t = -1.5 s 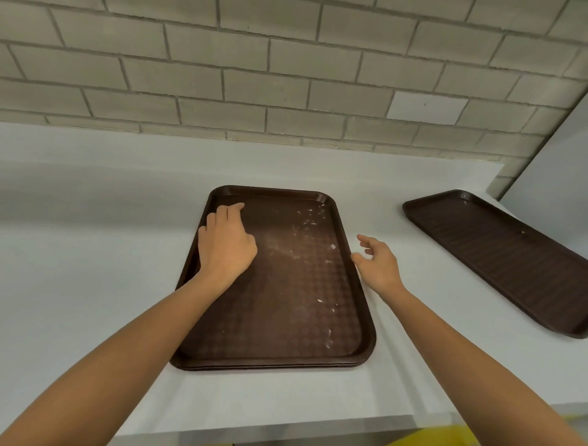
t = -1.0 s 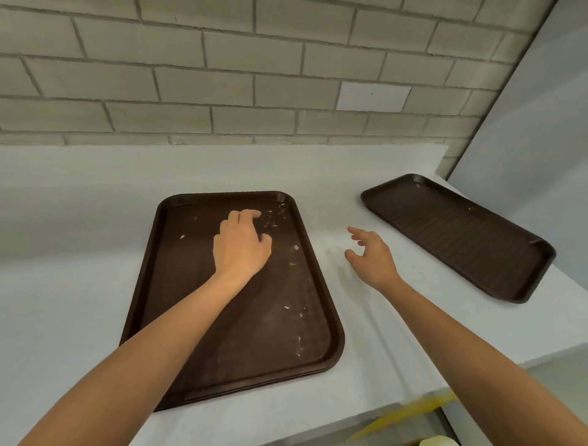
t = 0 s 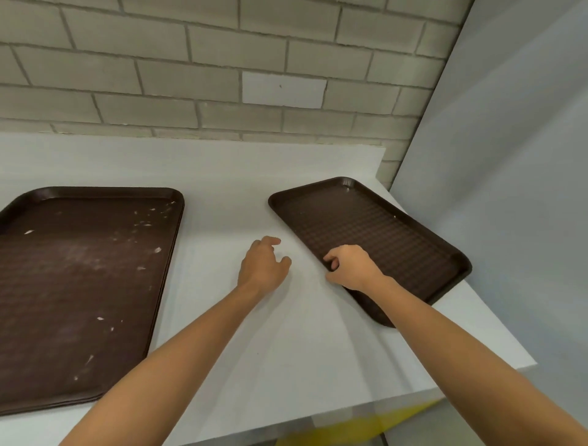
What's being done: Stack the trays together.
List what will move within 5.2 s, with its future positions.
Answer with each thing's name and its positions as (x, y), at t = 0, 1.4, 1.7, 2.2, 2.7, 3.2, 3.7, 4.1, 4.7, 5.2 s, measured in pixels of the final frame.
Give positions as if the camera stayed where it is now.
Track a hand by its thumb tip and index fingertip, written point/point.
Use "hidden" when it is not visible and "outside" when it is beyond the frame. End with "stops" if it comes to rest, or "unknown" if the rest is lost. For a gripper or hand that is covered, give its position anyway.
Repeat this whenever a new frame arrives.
brown plastic tray: (369, 243) (310, 243) (270, 241) (158, 246) (75, 276) (70, 283) (72, 285) (74, 285) (100, 281) (195, 264)
stack of brown plastic trays: (78, 285) (78, 285) (78, 285) (78, 285) (78, 285) (78, 285) (78, 285) (64, 294) (90, 290) (190, 271)
left hand: (286, 254)/(277, 237) (241, 219)/(256, 234) (191, 219)/(211, 230) (38, 219)/(47, 220) outside outside outside outside outside (90, 241)/(100, 260)
right hand: (327, 274)/(323, 256) (375, 245)/(377, 232) (339, 239)/(341, 233) (241, 226)/(248, 227) (166, 247)/(175, 255) (157, 252)/(168, 260) (156, 254)/(175, 255) (159, 261)/(177, 270) (183, 258)/(198, 269) (272, 240)/(276, 259)

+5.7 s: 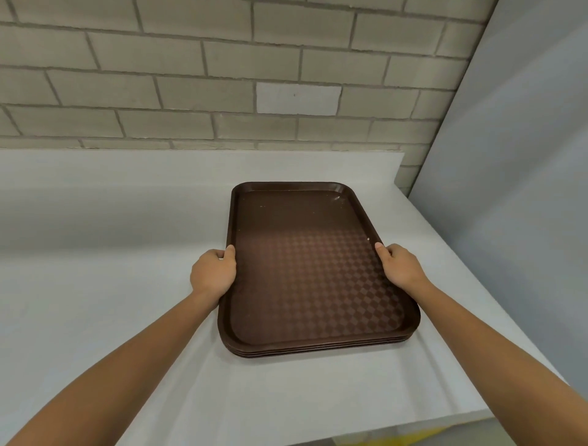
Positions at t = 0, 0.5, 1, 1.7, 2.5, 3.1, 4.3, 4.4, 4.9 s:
brown plastic tray: (308, 262) (351, 260) (354, 254) (368, 241) (372, 235) stops
stack of brown plastic trays: (308, 269) (355, 265) (359, 258) (373, 243) (377, 238) stops
left hand: (228, 244)/(229, 257) (280, 242)/(276, 254) (289, 236)/(281, 239) (310, 224)/(302, 230) (317, 218)/(312, 225) (323, 228)/(315, 228) (320, 231)/(313, 226) (321, 231)/(314, 227) (329, 231)/(310, 221)
right hand: (378, 242)/(380, 258) (415, 241)/(417, 252) (418, 241)/(419, 243) (435, 233)/(433, 228) (438, 226)/(436, 223) (443, 233)/(442, 230) (446, 236)/(443, 231) (446, 236)/(443, 232) (442, 235)/(446, 227)

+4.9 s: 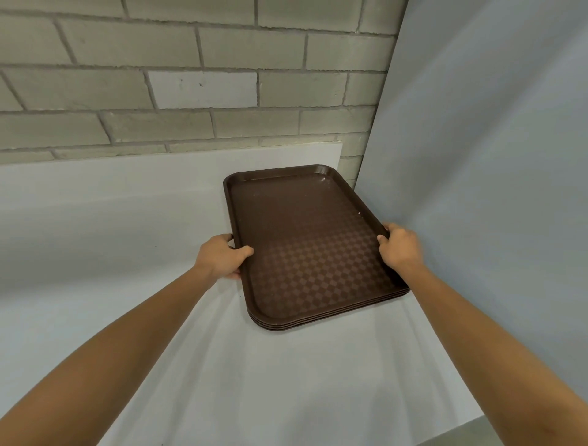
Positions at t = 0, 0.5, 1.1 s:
left hand: (253, 245)/(234, 234) (249, 257)/(236, 242) (253, 257)/(235, 243)
right hand: (380, 235)/(385, 225) (391, 243)/(393, 242) (393, 242)/(391, 239)

